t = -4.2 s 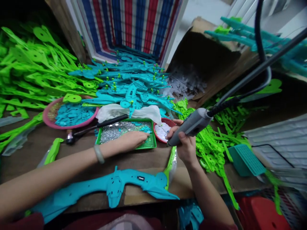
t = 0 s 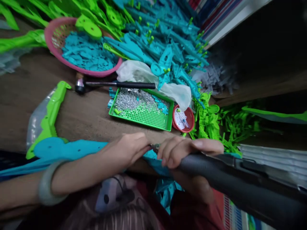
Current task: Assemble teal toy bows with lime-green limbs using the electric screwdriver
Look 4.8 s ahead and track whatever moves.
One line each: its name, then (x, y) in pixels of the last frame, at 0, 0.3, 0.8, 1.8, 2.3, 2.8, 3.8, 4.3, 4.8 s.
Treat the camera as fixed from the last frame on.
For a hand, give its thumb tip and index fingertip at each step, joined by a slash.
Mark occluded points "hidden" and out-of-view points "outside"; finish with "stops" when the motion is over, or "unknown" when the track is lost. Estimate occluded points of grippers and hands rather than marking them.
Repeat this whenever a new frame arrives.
grey electric screwdriver: (235, 180) (265, 130) (208, 101) (193, 99) hidden hidden (189, 95) (191, 94) (193, 94)
teal toy bow with lime-green limbs: (108, 151) (108, 151) (108, 151) (124, 154) stops
left hand: (146, 144)/(145, 149) (150, 126)/(150, 124) (154, 121)/(156, 108) (145, 172)/(153, 161) (143, 175)/(154, 164) (144, 176)/(150, 173) (162, 175)/(167, 166) unknown
right hand: (203, 187)/(209, 147) (218, 119)/(220, 106) (184, 97)/(187, 91) (174, 96)/(176, 93) unknown

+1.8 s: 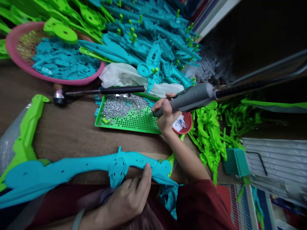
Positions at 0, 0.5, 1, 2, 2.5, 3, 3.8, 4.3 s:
grey electric screwdriver: (186, 101) hidden hidden (179, 98) (181, 98) (183, 97) hidden hidden
left hand: (142, 185)/(150, 172) (141, 187)/(152, 174) (141, 190)/(148, 185) (161, 186)/(166, 174) unknown

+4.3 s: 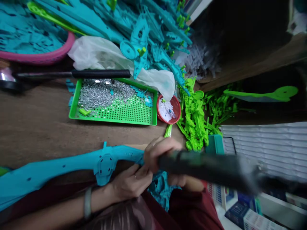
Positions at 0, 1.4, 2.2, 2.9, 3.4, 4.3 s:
grey electric screwdriver: hidden hidden (190, 99) (257, 221) (229, 216) hidden
teal toy bow with lime-green limbs: (105, 163) (103, 163) (103, 164) (103, 162) (102, 161) (103, 173)
left hand: (148, 177)/(151, 175) (151, 178)/(153, 171) (151, 178)/(154, 169) (151, 179)/(154, 172) (150, 178)/(152, 171) (165, 214)/(168, 196)

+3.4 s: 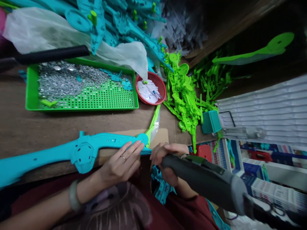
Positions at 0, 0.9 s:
teal toy bow with lime-green limbs: (84, 153) (68, 160)
left hand: (137, 162)/(141, 156) (138, 188)/(145, 172)

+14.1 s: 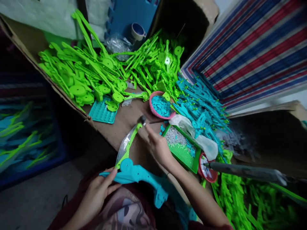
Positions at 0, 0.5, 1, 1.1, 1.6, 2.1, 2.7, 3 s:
teal toy bow with lime-green limbs: (158, 190) (150, 178) (159, 182) (159, 182) (158, 181) (160, 182) (160, 189) (162, 198)
black-handled mallet: (148, 130) (150, 160) outside outside outside (225, 215) outside outside
left hand: (117, 170)/(121, 170) (119, 167)/(124, 166) (136, 205)/(131, 205) outside (178, 209)/(186, 203) (180, 208)/(185, 204) outside/(189, 229) outside
right hand: (153, 136)/(147, 125) (149, 174)/(141, 157) outside/(230, 216) outside outside/(226, 220) (219, 217)/(218, 201) (212, 211)/(212, 206) outside/(215, 224)

